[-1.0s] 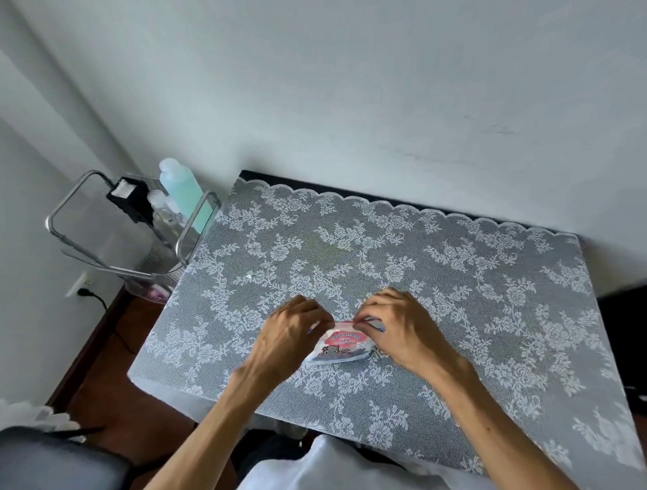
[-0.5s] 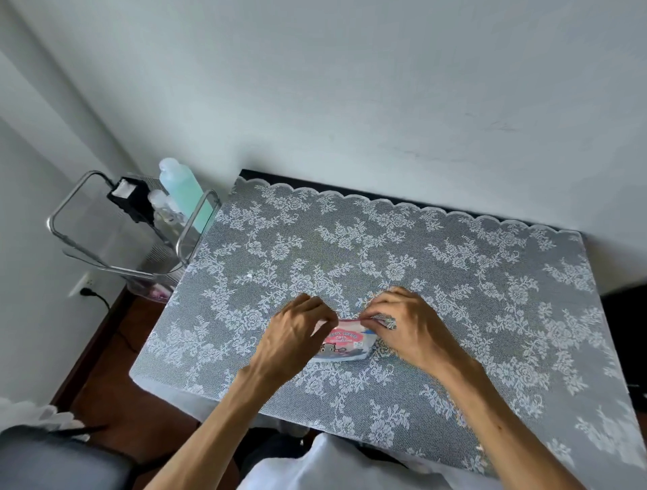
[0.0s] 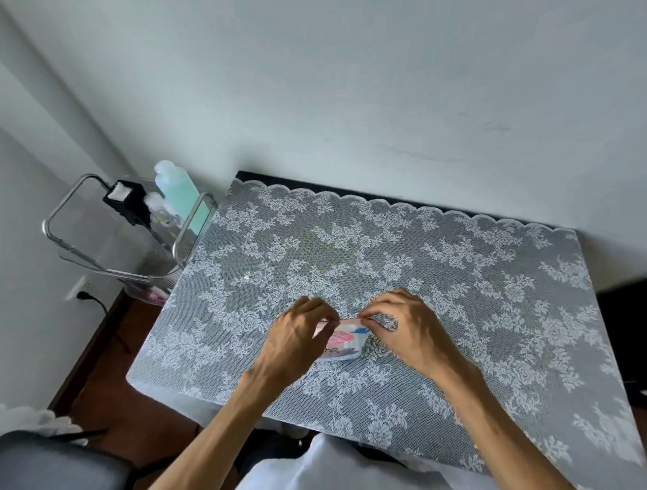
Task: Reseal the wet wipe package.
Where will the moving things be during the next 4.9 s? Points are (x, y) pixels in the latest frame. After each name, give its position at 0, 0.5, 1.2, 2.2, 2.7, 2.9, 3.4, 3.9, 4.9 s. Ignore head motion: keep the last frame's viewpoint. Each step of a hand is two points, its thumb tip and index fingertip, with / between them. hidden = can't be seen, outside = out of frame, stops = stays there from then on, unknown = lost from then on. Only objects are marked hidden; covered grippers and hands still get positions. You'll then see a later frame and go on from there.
wet wipe package with hippo print: (339, 341) (337, 340) (339, 339) (353, 356) (353, 342) (350, 339) (351, 343) (355, 344) (354, 337)
left hand: (338, 321)/(335, 321) (338, 319)/(336, 319) (318, 322)/(316, 319) (320, 315)/(322, 312) (330, 308)/(324, 287) (335, 328)/(329, 302) (347, 338)/(334, 308) (344, 336)/(342, 308) unknown
right hand: (367, 326)/(367, 313) (370, 324)/(368, 312) (388, 325)/(387, 315) (395, 307)/(392, 310) (373, 319)/(383, 293) (362, 327)/(369, 301) (354, 335)/(370, 309) (365, 331)/(370, 310) (364, 349)/(376, 327)

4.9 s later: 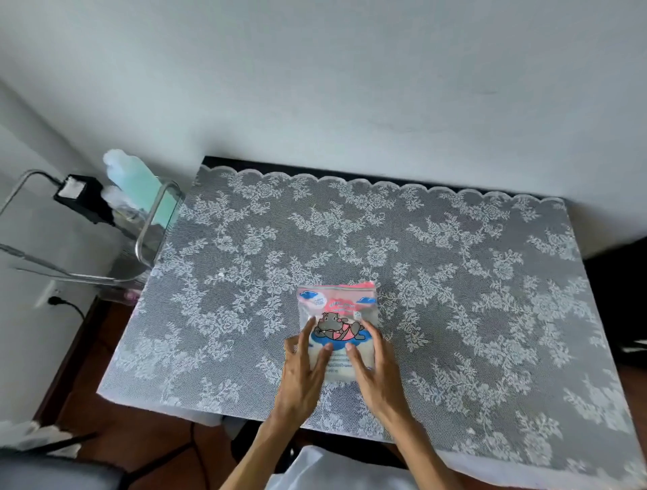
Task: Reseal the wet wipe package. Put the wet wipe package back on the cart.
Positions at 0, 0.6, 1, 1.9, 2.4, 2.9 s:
wet wipe package with hippo print: (338, 332) (269, 313) (148, 283) (56, 228) (111, 243) (127, 249)
right hand: (348, 345)/(360, 320) (283, 321)/(288, 295) (163, 295)/(175, 265) (66, 236)/(77, 231) (112, 250)/(125, 251) (128, 257)/(138, 258)

